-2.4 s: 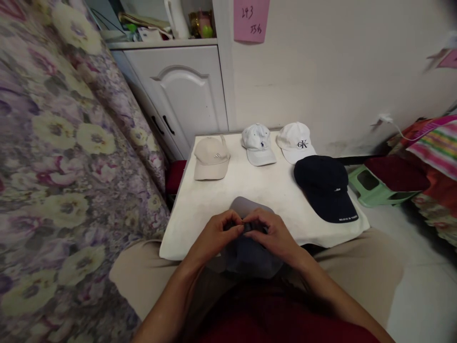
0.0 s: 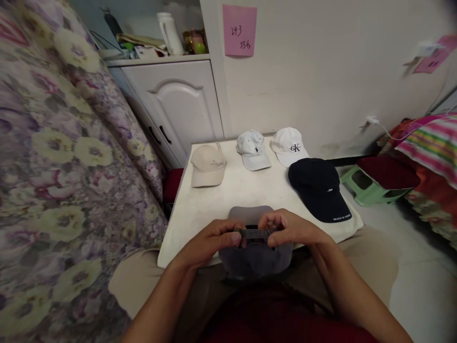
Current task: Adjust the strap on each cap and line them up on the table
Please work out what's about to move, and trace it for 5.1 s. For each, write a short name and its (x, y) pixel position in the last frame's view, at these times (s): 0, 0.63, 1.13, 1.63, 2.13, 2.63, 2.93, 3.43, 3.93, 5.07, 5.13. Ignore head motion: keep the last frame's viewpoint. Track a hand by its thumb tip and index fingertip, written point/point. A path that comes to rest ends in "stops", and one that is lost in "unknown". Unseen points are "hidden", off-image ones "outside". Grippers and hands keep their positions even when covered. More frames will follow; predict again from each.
gray Always baseball cap: (254, 247) (258, 262) (250, 241) (249, 222) (247, 214) (250, 213) (251, 213) (253, 213) (252, 212) (254, 217) (254, 218)
left hand: (243, 237)/(242, 248) (225, 218)/(225, 226) (207, 217)/(218, 215) (216, 194)/(226, 182) (217, 188)/(225, 187) (220, 189)/(232, 181) (223, 189)/(233, 185) (224, 192)/(230, 189) (225, 189)/(235, 182) (227, 195)/(237, 190) (228, 197)/(236, 192)
right hand: (267, 248)/(263, 237) (303, 242)/(271, 236) (273, 214)/(263, 208) (278, 202)/(269, 195) (272, 188)/(260, 193) (270, 186)/(263, 186) (275, 185)/(263, 186) (276, 183)/(261, 184) (275, 183)/(264, 183) (279, 206)/(276, 202) (284, 211)/(280, 207)

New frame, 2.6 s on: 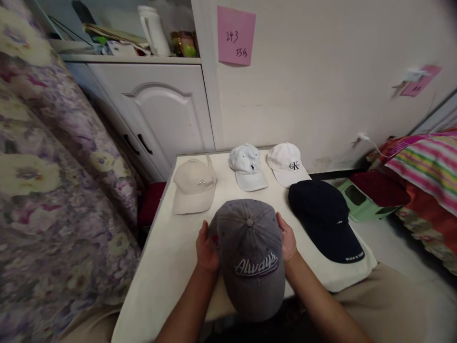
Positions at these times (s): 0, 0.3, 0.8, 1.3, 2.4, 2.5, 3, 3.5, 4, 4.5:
gray Always baseball cap: (249, 256) (252, 259) (254, 257) (252, 254) (255, 263) (254, 262) (257, 267) (270, 266) (272, 222) (276, 227)
left hand: (211, 222)/(227, 213) (216, 222)/(228, 221) (216, 225)/(224, 224) (218, 221)/(230, 214) (220, 229)/(232, 222) (221, 232)/(232, 225) (229, 240)/(236, 232) (231, 224)/(241, 220) (241, 189)/(249, 187) (245, 192)/(248, 192)
right hand: (273, 215)/(265, 218) (278, 216)/(265, 219) (280, 213)/(262, 216) (279, 212)/(267, 214) (287, 246)/(281, 240) (292, 255)/(287, 246) (291, 311)/(285, 307) (309, 304)/(302, 290) (302, 249)/(294, 236) (303, 257)/(306, 239)

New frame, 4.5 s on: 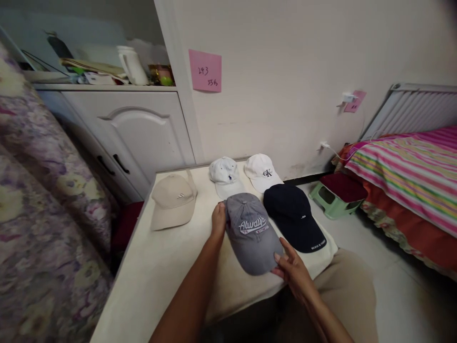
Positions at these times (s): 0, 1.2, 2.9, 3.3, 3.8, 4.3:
beige baseball cap: (174, 200) (174, 200) (173, 202) (178, 220) (179, 223) (173, 221)
left hand: (223, 202)/(226, 202) (239, 254)/(233, 241) (166, 227)/(163, 215) (172, 251)/(166, 233) (177, 258)/(171, 239) (173, 255)/(173, 237)
right hand: (275, 253)/(280, 239) (277, 260)/(282, 247) (242, 299)/(248, 308) (221, 292)/(221, 293) (222, 297)/(216, 291) (221, 296)/(216, 288)

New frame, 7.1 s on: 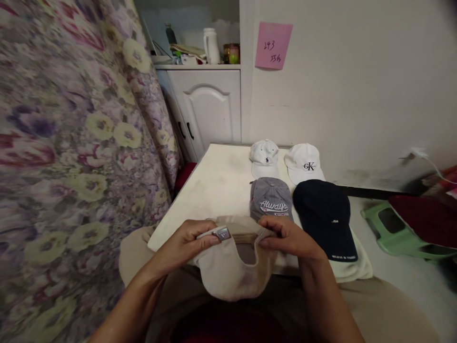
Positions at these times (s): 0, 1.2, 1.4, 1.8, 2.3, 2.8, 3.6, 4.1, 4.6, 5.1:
beige baseball cap: (234, 259) (252, 262) (248, 261) (243, 264) (229, 266) (217, 269) (213, 269) (202, 270) stops
left hand: (220, 238)/(213, 249) (248, 246)/(243, 246) (237, 247)/(230, 246) (240, 243)/(241, 249) (225, 245)/(225, 251) (214, 249)/(217, 255) (204, 251)/(209, 255) (187, 250)/(191, 250) (188, 248)/(191, 249) (194, 250)/(195, 249)
right hand: (259, 246)/(257, 241) (254, 238)/(254, 235) (255, 236)/(254, 233) (241, 240)/(242, 237) (227, 234)/(226, 236) (213, 240)/(215, 240) (236, 227)/(230, 229) (205, 244)/(203, 252) (192, 253)/(195, 258) (196, 253)/(199, 259)

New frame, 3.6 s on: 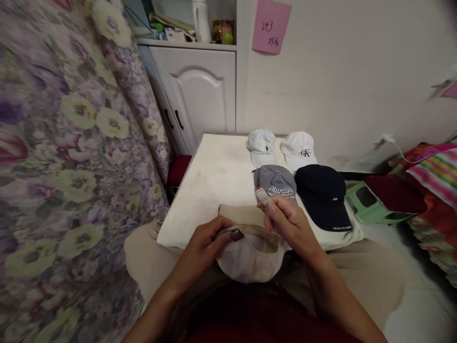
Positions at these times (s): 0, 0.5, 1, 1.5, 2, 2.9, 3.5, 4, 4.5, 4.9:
left hand: (236, 232)/(238, 236) (221, 232)/(221, 234) (222, 231)/(220, 233) (227, 232)/(223, 233) (230, 231)/(226, 232) (238, 233)/(232, 232) (241, 232)/(236, 232) (244, 233)/(240, 235) (246, 231)/(243, 233) (246, 232)/(244, 234)
right hand: (267, 206)/(258, 210) (244, 223)/(242, 231) (232, 233)/(234, 238) (233, 233)/(235, 239) (234, 235)/(240, 242) (244, 236)/(244, 237) (243, 234)/(244, 235) (245, 235)/(249, 237) (250, 232)/(250, 229) (250, 237)/(252, 228)

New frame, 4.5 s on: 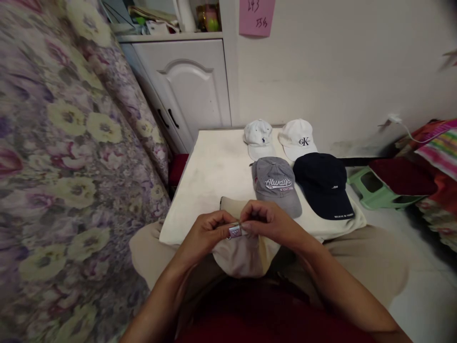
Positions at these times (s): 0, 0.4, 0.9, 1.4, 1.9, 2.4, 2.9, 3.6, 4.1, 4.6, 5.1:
left hand: (239, 227)/(237, 229) (239, 228)/(238, 230) (237, 230)/(237, 232) (231, 231)/(232, 232) (230, 230)/(232, 232) (232, 231)/(231, 233) (235, 232)/(233, 235) (239, 237)/(239, 238) (239, 237)/(239, 237) (236, 232)/(240, 236) (240, 238)/(240, 237)
right hand: (242, 228)/(243, 225) (242, 233)/(244, 224) (240, 230)/(243, 223) (235, 233)/(236, 228) (241, 233)/(238, 227) (242, 231)/(243, 231) (244, 234)/(247, 238) (242, 241)/(247, 245) (244, 241)/(248, 245) (243, 244)/(240, 243) (239, 249)/(242, 249)

